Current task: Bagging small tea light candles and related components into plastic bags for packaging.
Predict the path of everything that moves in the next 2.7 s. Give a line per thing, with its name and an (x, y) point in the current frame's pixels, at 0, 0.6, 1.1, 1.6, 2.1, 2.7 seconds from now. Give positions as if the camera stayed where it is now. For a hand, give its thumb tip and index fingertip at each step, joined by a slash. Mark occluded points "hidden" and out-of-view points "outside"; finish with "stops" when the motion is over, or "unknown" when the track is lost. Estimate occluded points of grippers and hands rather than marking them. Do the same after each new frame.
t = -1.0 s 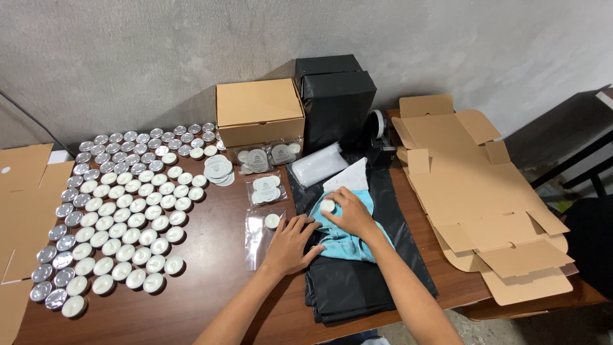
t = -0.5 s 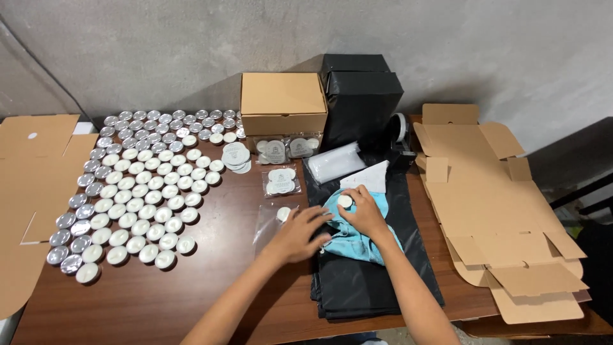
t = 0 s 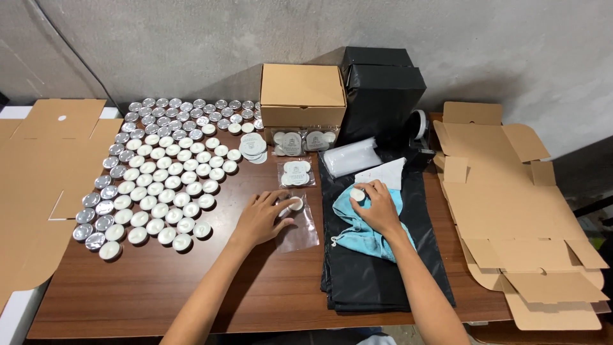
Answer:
white tea light candle: (357, 195) (309, 240) (298, 244) (296, 236) (292, 224) (284, 209)
clear plastic bag: (298, 225) (290, 217) (290, 216) (291, 214) (291, 214) (291, 219)
left hand: (294, 221)/(296, 203) (278, 245)/(276, 241) (281, 230)/(278, 229) (284, 233)/(282, 233) (283, 237)/(281, 237) (283, 251)/(284, 243)
right hand: (352, 198)/(356, 189) (310, 249)/(308, 234) (301, 250)/(297, 245) (296, 243)/(297, 237) (294, 244)/(299, 235) (296, 228)/(297, 217)

